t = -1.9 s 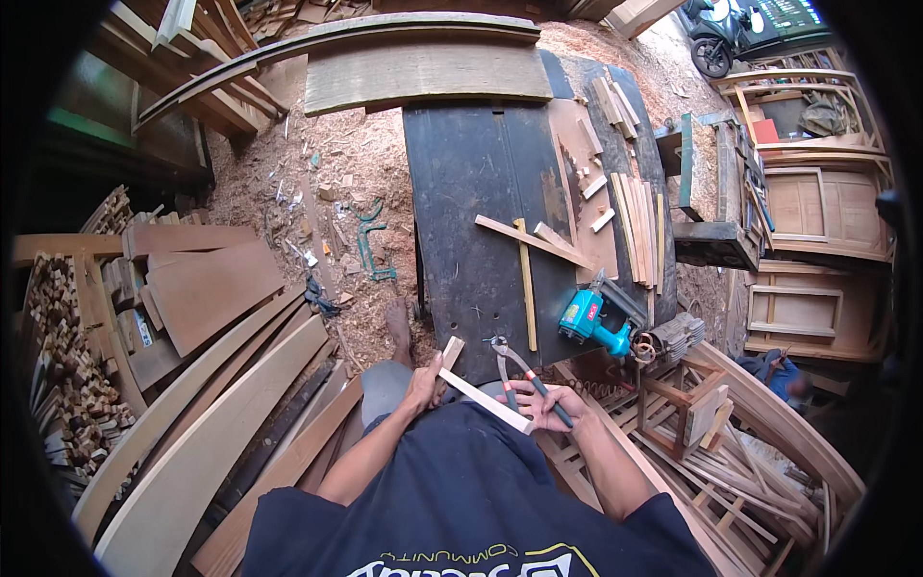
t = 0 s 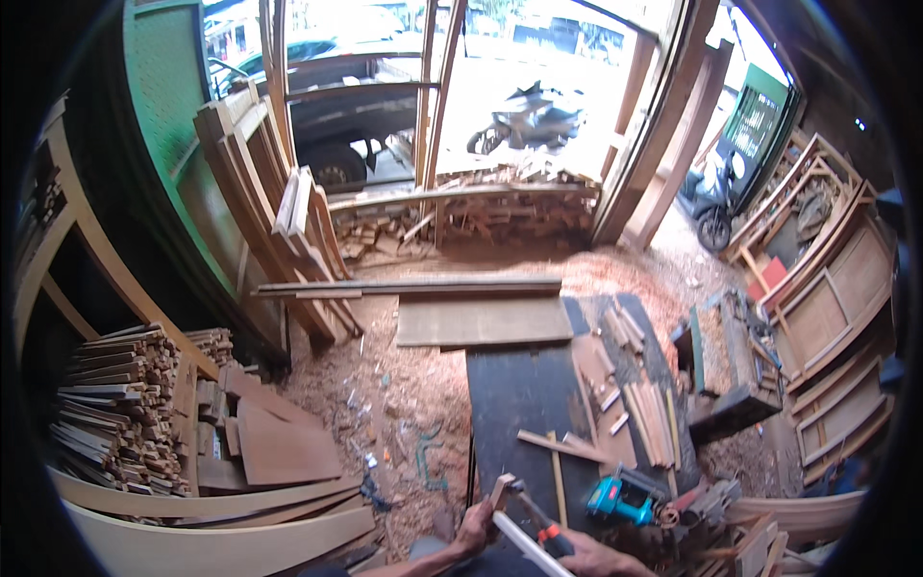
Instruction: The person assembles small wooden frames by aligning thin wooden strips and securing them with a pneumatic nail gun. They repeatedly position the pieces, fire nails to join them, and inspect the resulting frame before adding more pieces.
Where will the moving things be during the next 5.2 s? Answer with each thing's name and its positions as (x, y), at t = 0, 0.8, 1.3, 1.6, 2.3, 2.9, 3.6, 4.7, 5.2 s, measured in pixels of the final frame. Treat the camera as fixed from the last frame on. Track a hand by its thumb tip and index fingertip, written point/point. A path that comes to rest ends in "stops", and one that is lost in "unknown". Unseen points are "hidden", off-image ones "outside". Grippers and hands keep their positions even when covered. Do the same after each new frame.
T-shaped wooden frame piece: (516, 537) (549, 540) (551, 548) (539, 552) (524, 552) (529, 551) (471, 507) (514, 569) (528, 559)
pincers with orange and grey handles: (542, 525) (532, 484) (567, 519) (569, 527) (567, 530) (571, 524) (536, 509) (557, 541) (548, 536)
left hand: (489, 489)/(505, 502) (491, 481)/(524, 480) (500, 483)/(510, 505) (503, 488)/(503, 511) (501, 486)/(486, 513) (508, 489)/(495, 515) (489, 471)/(509, 499) (488, 517)/(495, 533) (499, 509)/(502, 526)
right hand: (546, 565)/(533, 527) (531, 557)/(536, 499) (578, 568)/(558, 528) (586, 568)/(558, 541) (585, 564)/(561, 522) (587, 560)/(564, 524) (537, 554)/(527, 507) (567, 572)/(550, 545) (563, 567)/(540, 537)

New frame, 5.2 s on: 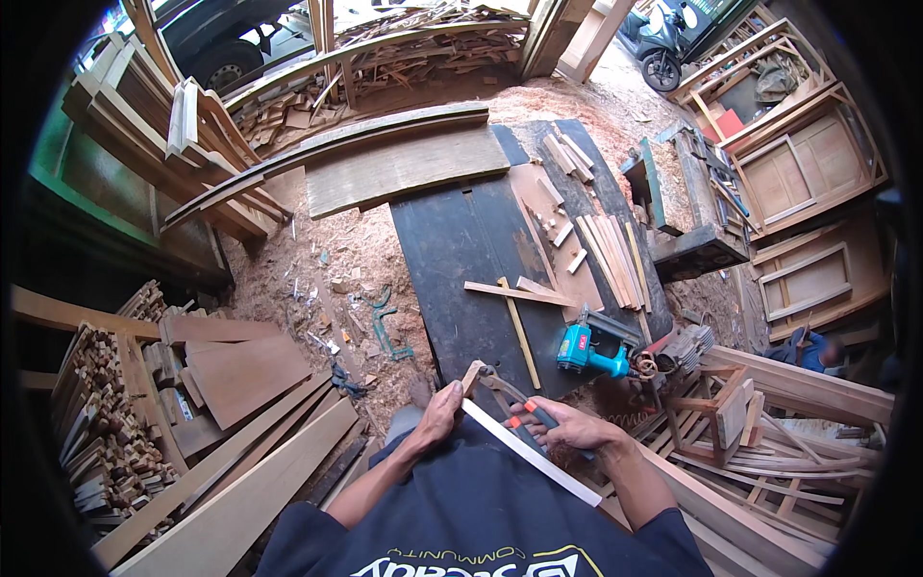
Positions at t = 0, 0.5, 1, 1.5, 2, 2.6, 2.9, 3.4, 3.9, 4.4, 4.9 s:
right hand: (543, 446)/(511, 411) (560, 443)/(518, 407) (536, 424)/(505, 424) (525, 400)/(516, 418) (524, 402)/(527, 418) (518, 406)/(510, 420) (526, 394)/(517, 415) (517, 397)/(507, 406) (513, 402)/(504, 415) (514, 398)/(514, 420) (508, 402)/(497, 410)

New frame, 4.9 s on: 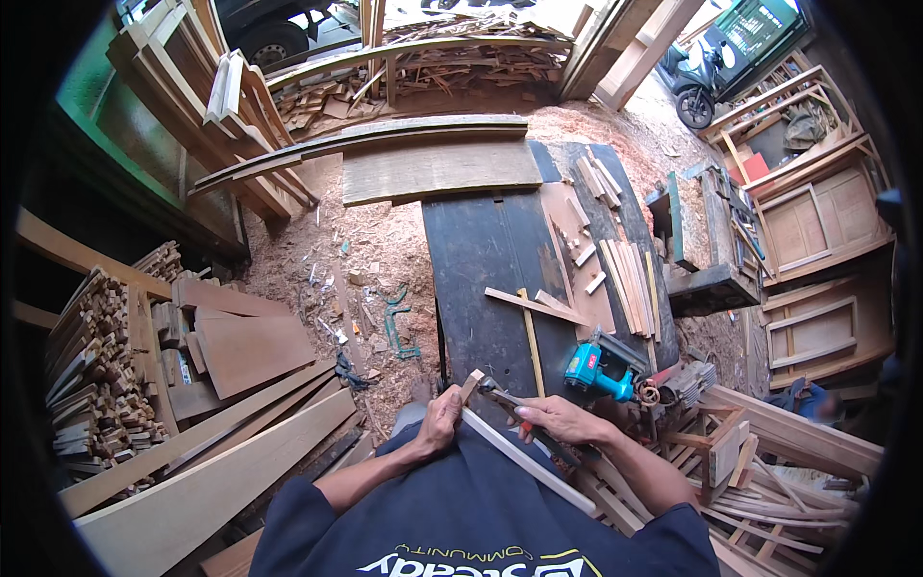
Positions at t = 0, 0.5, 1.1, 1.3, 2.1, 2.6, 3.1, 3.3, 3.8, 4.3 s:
T-shaped wooden frame piece: (502, 443) (503, 445) (513, 435) (517, 430) (507, 442) (493, 445) (499, 447) (496, 446) (485, 454) (475, 436)
pincers with orange and grey handles: (519, 413) (518, 422) (504, 406) (503, 402) (541, 438) (494, 420) (483, 410) (480, 403) (481, 414) (503, 417)
left hand: (459, 390)/(466, 404) (462, 396)/(464, 411) (460, 390)/(473, 406) (457, 388)/(475, 400) (474, 390)/(489, 409) (464, 405)/(465, 428) (467, 405)/(461, 424) (467, 405)/(461, 422) (463, 401)/(465, 427) (446, 390)/(456, 422)
right hand: (517, 407)/(503, 415) (518, 412)/(507, 426) (512, 406)/(509, 428) (513, 402)/(508, 425) (542, 462)/(530, 431) (515, 452)/(498, 429) (508, 442)/(499, 428) (510, 432)/(506, 425) (505, 447)/(502, 421) (512, 455)/(511, 427)

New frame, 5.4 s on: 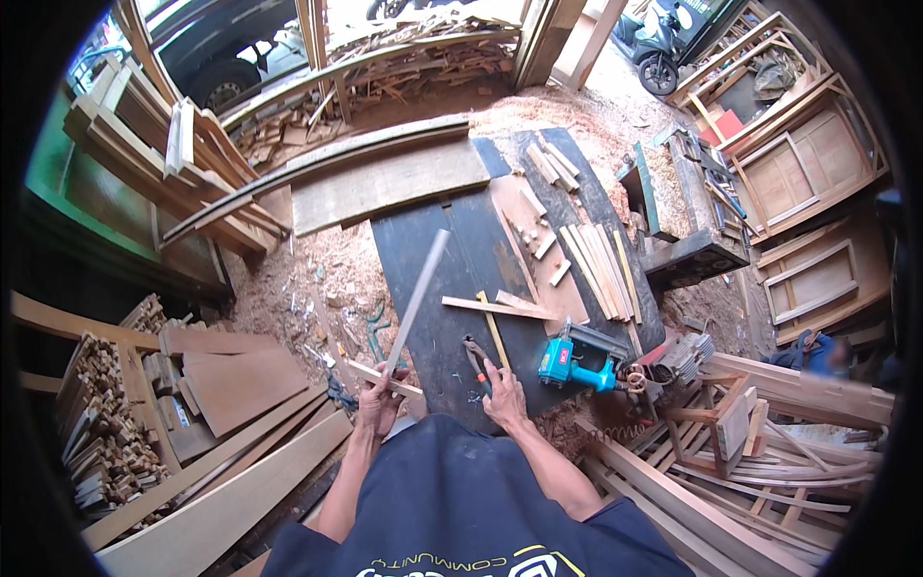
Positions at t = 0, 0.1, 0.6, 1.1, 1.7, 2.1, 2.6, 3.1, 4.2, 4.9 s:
T-shaped wooden frame piece: (407, 325) (394, 311) (405, 285) (426, 303) (464, 310) (465, 314) (461, 345) (474, 349) (432, 346) (408, 317)
yellowish wooden strip: (493, 330) (493, 330) (497, 346) (535, 380) (465, 387) (457, 383) (499, 424) (507, 425) (552, 390) (485, 275)
left hand: (383, 373)/(390, 368) (385, 370)/(389, 360) (397, 342)/(393, 338) (402, 341)/(387, 329) (441, 349)/(417, 329) (449, 359)/(420, 340) (488, 372)/(467, 345) (505, 382)/(488, 351) (444, 324)/(420, 292) (382, 269)/(372, 252)
right hand: (487, 397)/(490, 360) (483, 390)/(488, 358) (500, 347)/(505, 344) (527, 385)/(528, 359) (480, 418)/(476, 389) (464, 415)/(464, 390) (473, 364)/(481, 340) (506, 345)/(503, 337) (564, 306)/(565, 301) (543, 330)/(536, 318)

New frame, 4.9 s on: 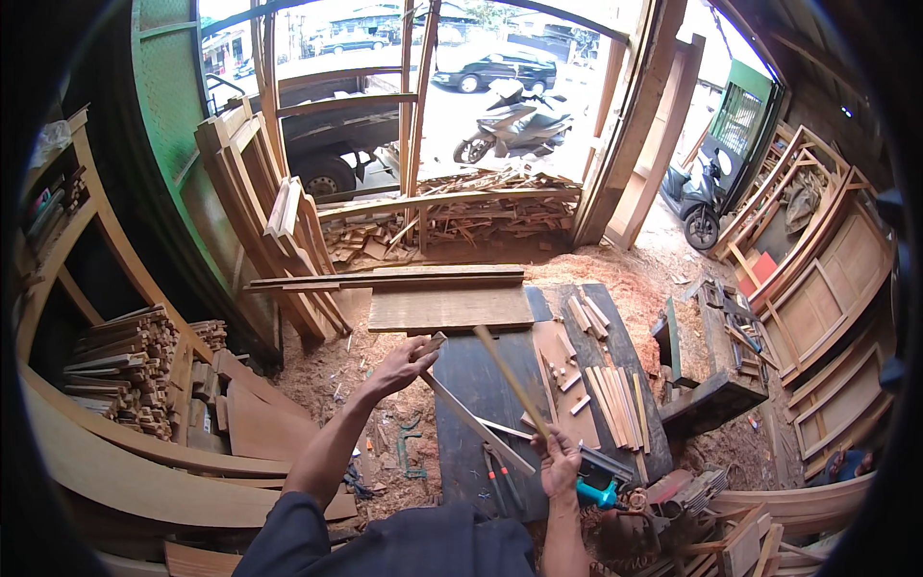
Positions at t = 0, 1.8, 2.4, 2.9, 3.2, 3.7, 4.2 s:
T-shaped wooden frame piece: (450, 400) (453, 392) (480, 406) (485, 410) (484, 410) stops
yellowish wooden strip: (515, 385) (465, 421) (481, 427) stops
left hand: (441, 358)/(434, 348) (458, 403)/(469, 373) (471, 409)/(472, 401) (480, 419)/(482, 405) (482, 418)/(480, 406) (483, 422)/(472, 409) (479, 423)/(470, 408)
right hand: (553, 435)/(550, 425) (467, 438)/(471, 431) (477, 438)/(480, 430) stops

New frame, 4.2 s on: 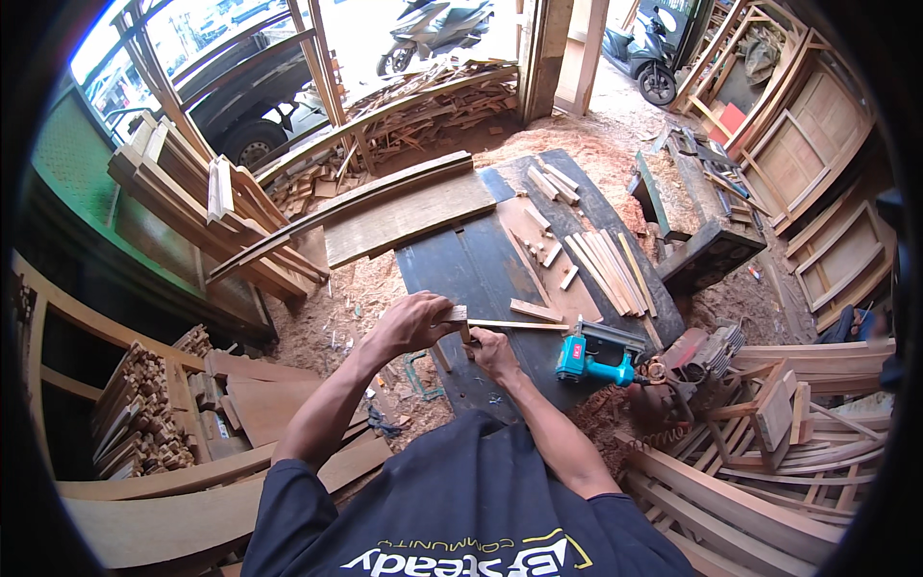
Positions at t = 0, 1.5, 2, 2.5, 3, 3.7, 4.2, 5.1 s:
teal pneumatic nail gun: (594, 358) (594, 358) (593, 357) (587, 305) (488, 286) (488, 284) (493, 274) (506, 276)
left hand: (458, 327)/(444, 313) (464, 327)/(452, 318) (468, 328)/(455, 322) stops
right hand: (465, 345)/(467, 337) (497, 350)/(503, 331) (591, 371)/(591, 345) (580, 323)/(587, 311) (507, 306)/(512, 289) (504, 303)/(510, 287) (513, 294)/(518, 278) (524, 299)/(530, 283)

